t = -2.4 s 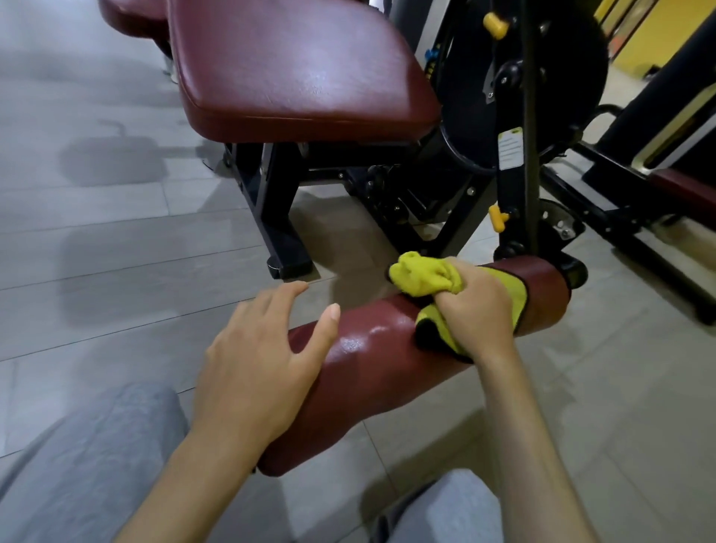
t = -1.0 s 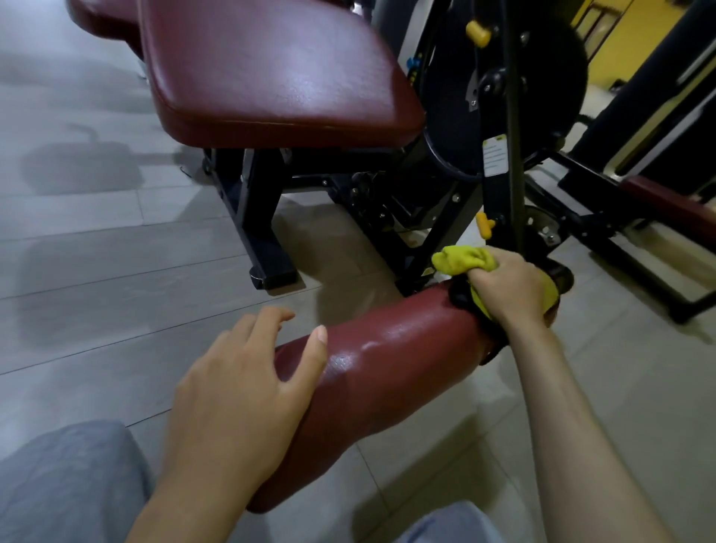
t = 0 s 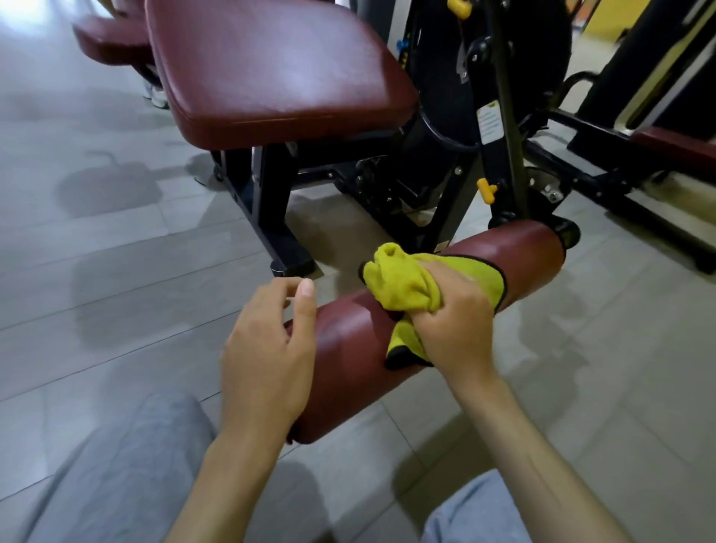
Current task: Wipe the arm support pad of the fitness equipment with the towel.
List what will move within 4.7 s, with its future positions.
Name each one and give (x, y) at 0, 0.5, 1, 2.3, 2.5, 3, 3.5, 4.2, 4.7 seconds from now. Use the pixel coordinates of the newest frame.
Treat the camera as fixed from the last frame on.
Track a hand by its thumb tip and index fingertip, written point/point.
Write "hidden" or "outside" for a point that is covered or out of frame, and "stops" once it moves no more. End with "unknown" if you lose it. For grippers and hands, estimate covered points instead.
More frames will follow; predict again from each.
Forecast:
yellow-green towel with black trim: (425, 296) (426, 287) (443, 277) (440, 267) (470, 247) (489, 238) (513, 222) (354, 304) (379, 287)
left hand: (300, 284)/(313, 292) (289, 288)/(311, 292) (267, 259)/(277, 252) (339, 289)/(331, 281) (349, 292)/(338, 284) (342, 285)/(331, 283) (331, 287)/(326, 285) (265, 266)/(287, 263) (283, 268)/(298, 263)
right hand: (410, 279)/(407, 288) (407, 273)/(408, 283) (441, 259)/(434, 269) (424, 247)/(437, 264) (470, 228)/(476, 242) (484, 227)/(492, 240) (510, 214)/(505, 213) (321, 311)/(327, 301) (369, 281)/(378, 285)

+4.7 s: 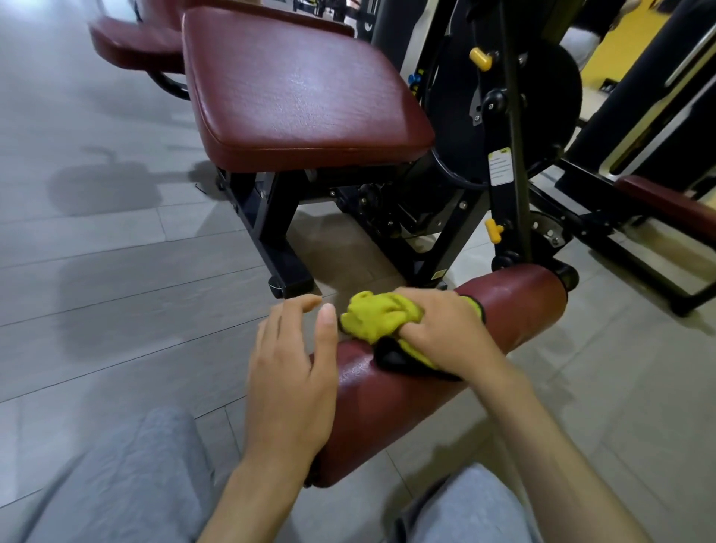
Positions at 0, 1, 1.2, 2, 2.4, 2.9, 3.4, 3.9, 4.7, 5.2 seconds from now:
yellow-green towel with black trim: (403, 327) (454, 336) (450, 326) (425, 335) (386, 358) (485, 290) (521, 268) (473, 311) (437, 333) (459, 313)
left hand: (322, 310)/(329, 302) (346, 319)/(343, 319) (341, 316)/(337, 304) (303, 309)/(318, 293) (328, 317)/(324, 295) (344, 325)/(346, 329) (342, 325)/(347, 325) (352, 324)/(346, 312) (346, 327)/(350, 334) (339, 319)/(346, 321)
right hand: (395, 322)/(400, 324) (453, 324)/(439, 304) (441, 309)/(433, 309) (398, 322)/(401, 321) (368, 350)/(358, 326) (473, 283)/(474, 284) (525, 260)/(521, 258) (449, 305)/(452, 300) (428, 323)/(423, 324) (454, 307)/(457, 312)

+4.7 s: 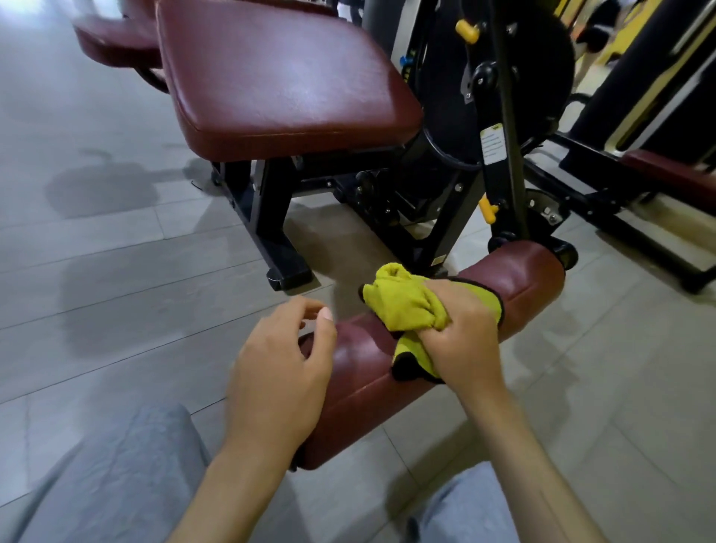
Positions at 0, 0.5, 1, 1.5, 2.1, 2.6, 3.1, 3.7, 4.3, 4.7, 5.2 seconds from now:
yellow-green towel with black trim: (423, 313) (447, 294) (414, 322) (364, 355) (472, 281) (512, 237) (486, 254) (435, 269) (370, 294) (389, 296) (431, 287)
left hand: (325, 309)/(331, 317) (314, 301)/(325, 304) (282, 299)/(309, 295) (303, 304)/(319, 294) (356, 320)/(341, 311) (354, 320)/(342, 319) (350, 317)/(340, 320) (338, 313)/(333, 316) (307, 305)/(308, 301) (303, 307)/(310, 306) (323, 310)/(322, 313)
right hand: (413, 304)/(409, 306) (441, 287)/(446, 293) (402, 305)/(403, 292) (323, 350)/(323, 338) (460, 265)/(466, 272) (524, 234)/(519, 238) (504, 256)/(503, 256) (436, 272)/(434, 276) (359, 286)/(371, 294) (383, 287)/(405, 305) (435, 282)/(440, 290)

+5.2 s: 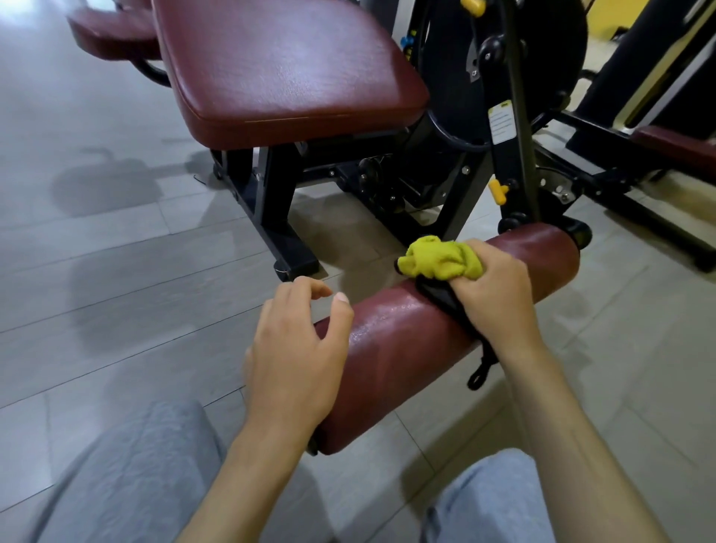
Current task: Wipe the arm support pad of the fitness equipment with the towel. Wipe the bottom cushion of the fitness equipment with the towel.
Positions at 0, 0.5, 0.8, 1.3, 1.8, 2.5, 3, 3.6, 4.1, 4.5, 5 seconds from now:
yellow-green towel with black trim: (445, 269) (356, 333) (429, 269) (506, 227) (492, 237) (482, 252) (371, 317) (442, 162) hidden hidden hidden
left hand: (338, 293)/(337, 297) (295, 287)/(294, 259) (350, 291)/(334, 264) (373, 293)/(356, 284) (370, 289)/(349, 280) (330, 281)/(327, 275) (292, 291)/(312, 280) outside/(292, 30) unknown
right hand: (449, 263)/(455, 272) (318, 332)/(317, 338) (435, 269)/(443, 269) (515, 231)/(512, 230) (488, 239)/(490, 236) (476, 251)/(476, 250) (333, 330)/(336, 312) (416, 131)/(479, 165) unknown

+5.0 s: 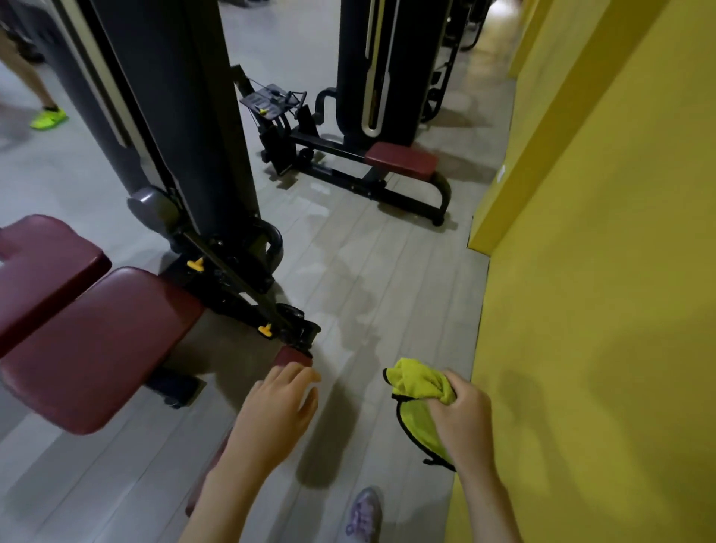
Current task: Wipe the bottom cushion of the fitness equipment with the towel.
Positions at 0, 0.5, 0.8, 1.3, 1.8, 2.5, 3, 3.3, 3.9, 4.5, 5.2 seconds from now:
yellow-green towel with black trim: (423, 400) (489, 289) (480, 232) (483, 151) (467, 97) (433, 96) (427, 138) (423, 163) (420, 164) (424, 159) (423, 153)
left hand: (312, 398)/(316, 384) (398, 270)/(403, 263) (403, 223)/(403, 217) (424, 145)/(423, 145) (429, 96)/(428, 97) (402, 86)/(402, 88) (393, 132)/(393, 132) (389, 149)/(388, 150) stops
right hand: (420, 384)/(441, 404) (485, 284)/(503, 289) (480, 228)/(491, 231) (484, 149)/(490, 149) (467, 94)/(470, 96) (434, 98)/(435, 93) (427, 137)/(427, 138) (417, 164)/(422, 159) (413, 169)/(417, 160) (419, 165)/(418, 156) (417, 151)/(416, 148)

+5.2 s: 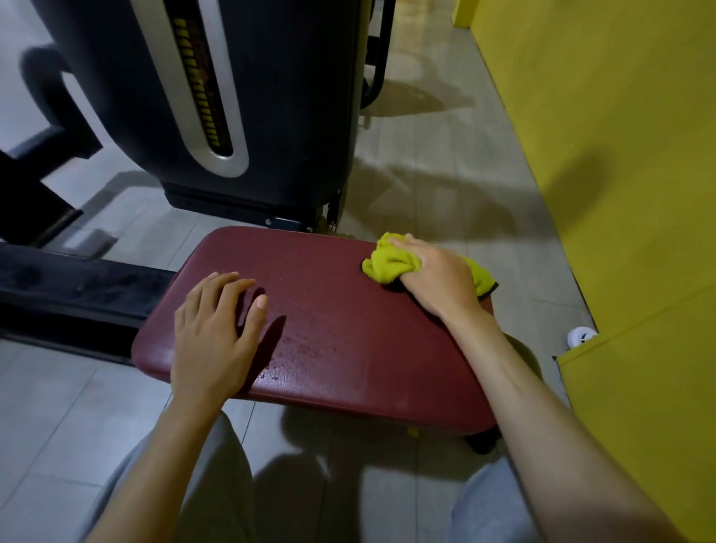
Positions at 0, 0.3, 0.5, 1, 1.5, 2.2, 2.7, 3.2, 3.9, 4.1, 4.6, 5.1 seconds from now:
yellow-green towel with black trim: (418, 266) (402, 391) (397, 336) (371, 310) (358, 272) (301, 355) (300, 279) (263, 264) (222, 305) (233, 251) (193, 339) (390, 365)
left hand: (259, 300)/(252, 287) (257, 298)/(249, 286) (257, 298)/(249, 286) (255, 298)/(250, 286) (213, 281)/(210, 275) (182, 282)/(183, 276) (173, 280)/(180, 277) (140, 284)/(149, 278) (123, 298)/(135, 293) (119, 309)/(131, 304) (91, 302)/(100, 295) (220, 291)/(220, 274)
right hand: (394, 265)/(384, 242) (370, 450)/(337, 387) (377, 349)/(345, 302) (354, 337)/(328, 284) (348, 275)/(319, 231) (297, 375)/(239, 326) (286, 289)/(256, 251) (251, 269)/(216, 229) (219, 316)/(163, 275) (215, 246)/(193, 216) (158, 382)/(130, 341) (382, 407)/(354, 336)

